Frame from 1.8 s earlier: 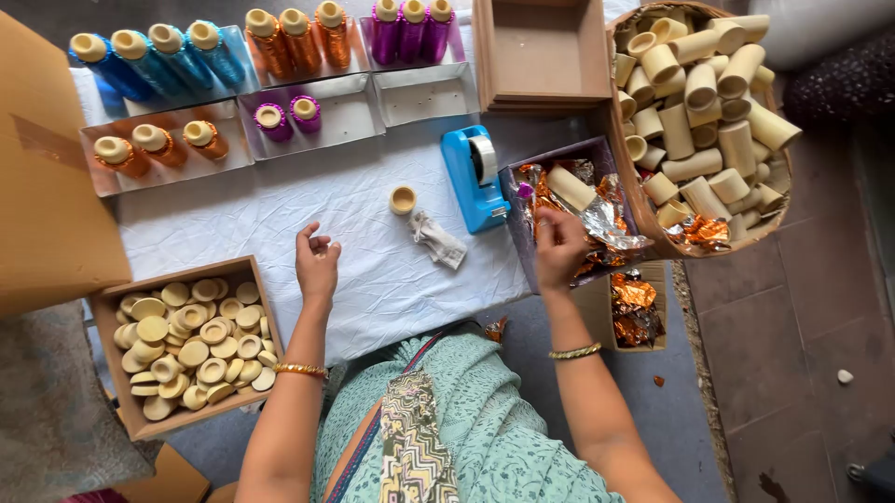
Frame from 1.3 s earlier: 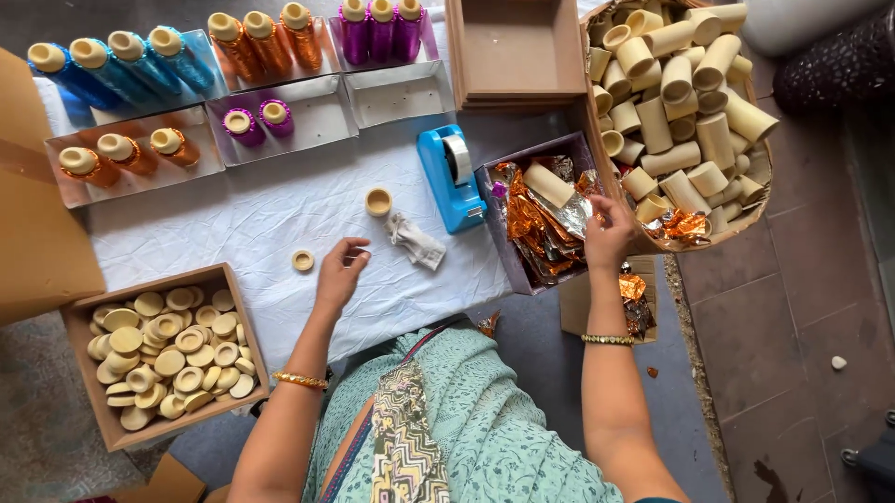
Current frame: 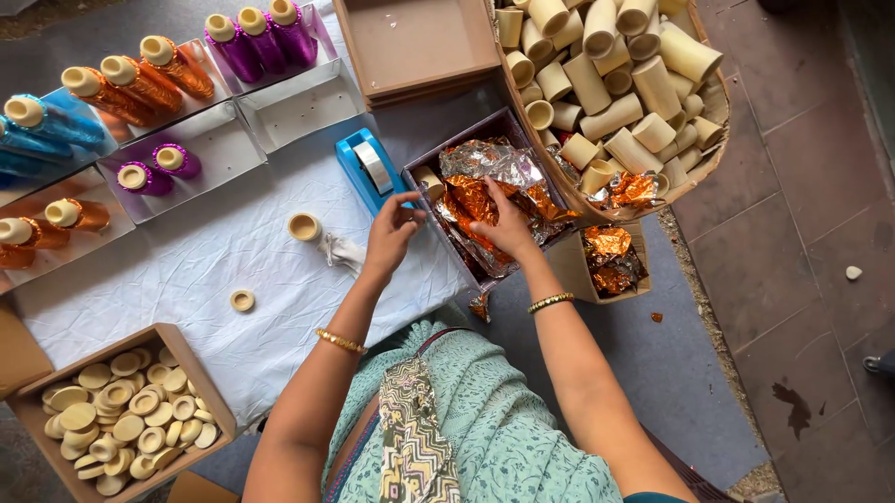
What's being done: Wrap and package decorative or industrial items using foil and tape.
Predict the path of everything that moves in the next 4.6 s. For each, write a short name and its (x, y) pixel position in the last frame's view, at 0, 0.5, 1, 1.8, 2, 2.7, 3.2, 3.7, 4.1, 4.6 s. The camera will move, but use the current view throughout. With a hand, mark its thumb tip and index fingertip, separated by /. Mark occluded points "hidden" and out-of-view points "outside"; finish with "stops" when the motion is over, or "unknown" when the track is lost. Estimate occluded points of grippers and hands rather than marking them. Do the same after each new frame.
purple and silver foil sheet: hidden hidden hidden hidden hidden hidden hidden (467, 259) (466, 259) (419, 244)
bunch of crumpled orange and silver foil: (495, 198) (500, 182) (488, 189) (496, 179) (499, 183) (500, 188) (505, 184) (512, 184) (507, 186) (504, 187)
left hand: (414, 226)/(418, 197) (380, 251)/(384, 232) (357, 261)/(359, 245) (410, 258)/(414, 244) (433, 258)/(438, 245) (481, 247)/(479, 254) (471, 244)/(467, 243) (443, 243)/(440, 235) (460, 250)/(444, 253) (377, 251)/(374, 266)
right hand: (474, 224)/(486, 174) (486, 219)/(476, 173) (482, 224)/(475, 205) (479, 262)/(485, 247) (487, 248)/(485, 243) (491, 235)/(488, 225) (490, 233)/(489, 222) (482, 255)/(484, 228) (475, 258)/(483, 233) (481, 249)/(480, 222)

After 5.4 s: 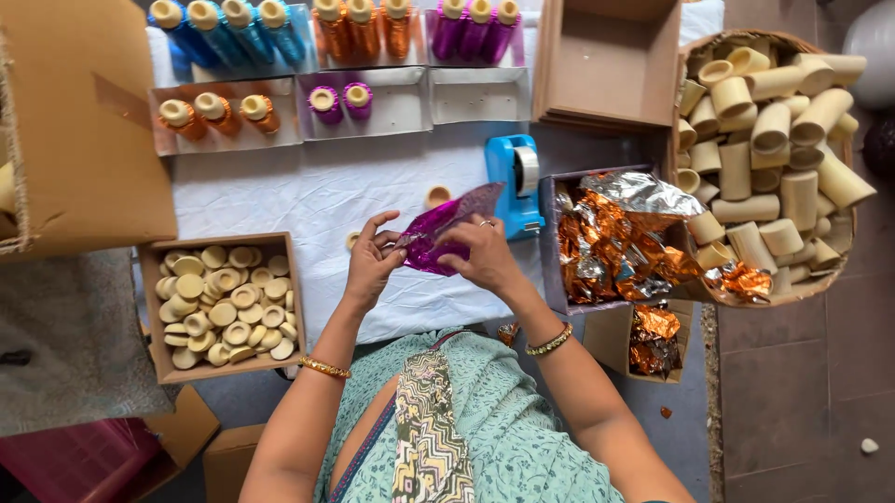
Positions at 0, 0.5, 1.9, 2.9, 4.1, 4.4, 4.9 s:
purple and silver foil sheet: (445, 232) (404, 223) (397, 229) (408, 225) (395, 233) stops
left hand: (407, 252)/(397, 213) (388, 208)/(386, 210) (381, 259)/(359, 251) (380, 239)/(367, 222) (427, 267)/(426, 205) (427, 267)/(426, 202) (434, 246)/(430, 197)
right hand: (438, 266)/(441, 239) (431, 278)/(427, 276) (406, 260)/(406, 238) (453, 249)/(455, 247) (445, 266)/(429, 248) (449, 269)/(438, 264) (437, 247)/(444, 258)

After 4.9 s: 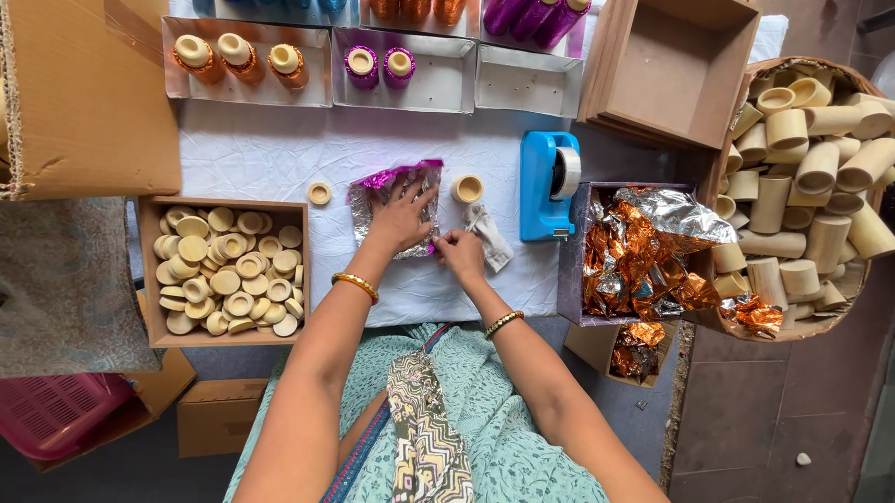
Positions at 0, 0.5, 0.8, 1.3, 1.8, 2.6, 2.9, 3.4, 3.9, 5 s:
purple and silver foil sheet: (396, 208) (397, 206) (397, 206) (402, 207) (407, 206) (408, 194) (413, 181) stops
cream cylindrical tube: (467, 189) (467, 189) (467, 189) (467, 189) (467, 189) (476, 197) (458, 193) (430, 210) (439, 217) (429, 212)
left hand: (431, 234)/(437, 184) (426, 256)/(435, 178) (422, 224)/(434, 178) (422, 160)/(423, 147) (426, 144)/(423, 144) (419, 245)/(434, 182) (413, 233)/(438, 169) (431, 258)/(422, 235) (439, 224)/(442, 215) (429, 225)/(429, 210)
right hand: (434, 236)/(439, 248) (441, 247)/(446, 249) (424, 250)/(421, 231) (435, 236)/(420, 213) (428, 211)/(420, 181) (471, 216)/(489, 176) (460, 207)/(470, 176) (435, 224)/(438, 196) (441, 224)/(432, 197) (435, 226)/(441, 206)

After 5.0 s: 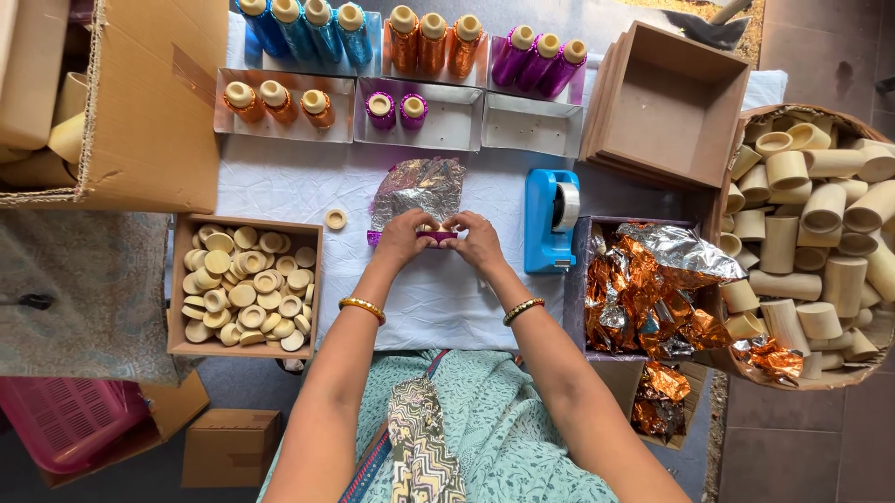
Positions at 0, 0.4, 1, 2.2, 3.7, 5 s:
purple and silver foil sheet: (418, 203) (417, 202) (419, 201) (420, 209) (414, 224) (414, 220)
left hand: (434, 243)/(434, 227) (435, 237)/(435, 222) (439, 239)/(446, 220) (435, 230)/(433, 211) (428, 218)/(433, 218) (428, 213)/(431, 212)
right hand: (440, 244)/(446, 226) (453, 233)/(456, 219) (442, 237)/(443, 222) (444, 239)/(445, 218) (449, 227)/(463, 183) (458, 208)/(472, 191)

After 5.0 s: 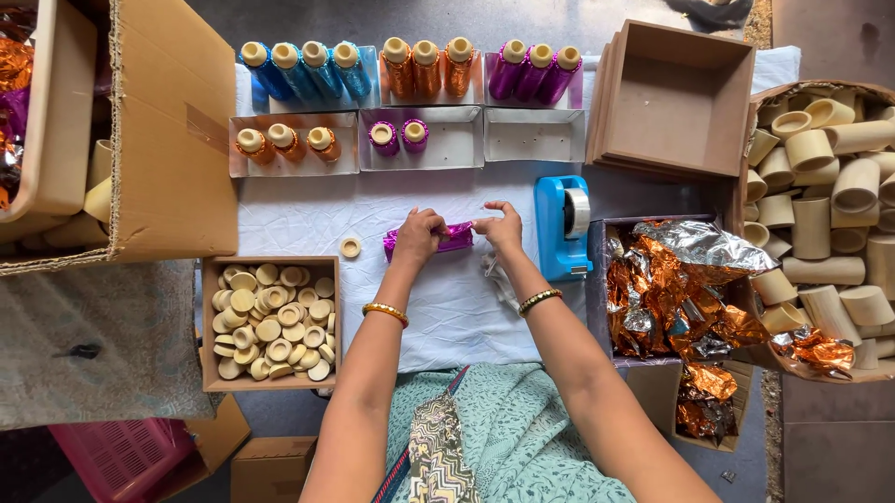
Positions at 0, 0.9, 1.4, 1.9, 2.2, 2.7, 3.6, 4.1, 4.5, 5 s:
right hand: (473, 224)/(485, 206) (461, 244)/(463, 196) (466, 240)/(460, 203) (481, 245)/(489, 207) (492, 262)/(486, 235) (553, 282)/(551, 266) (574, 272)/(572, 268) (567, 271)/(586, 251) (574, 277)/(585, 244) (573, 270)/(573, 266)

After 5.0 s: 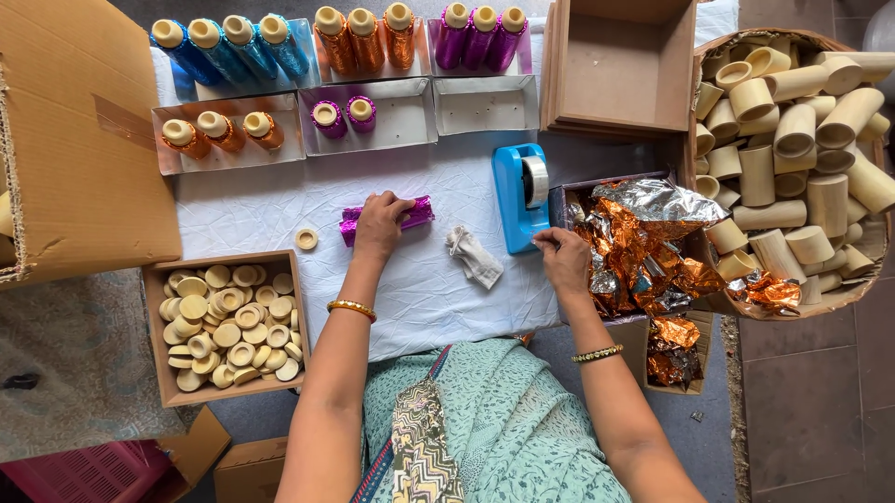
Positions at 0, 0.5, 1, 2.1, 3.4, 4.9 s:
left hand: (406, 214)/(412, 204) (407, 213)/(412, 203) (408, 213)/(412, 204) (409, 226)/(402, 211) (399, 218)/(399, 219) (406, 217)/(399, 199)
right hand: (538, 240)/(537, 235) (536, 240)/(532, 238) (534, 238)/(544, 216) (420, 220)/(416, 215) (418, 219)/(418, 210) (422, 226)/(417, 208)

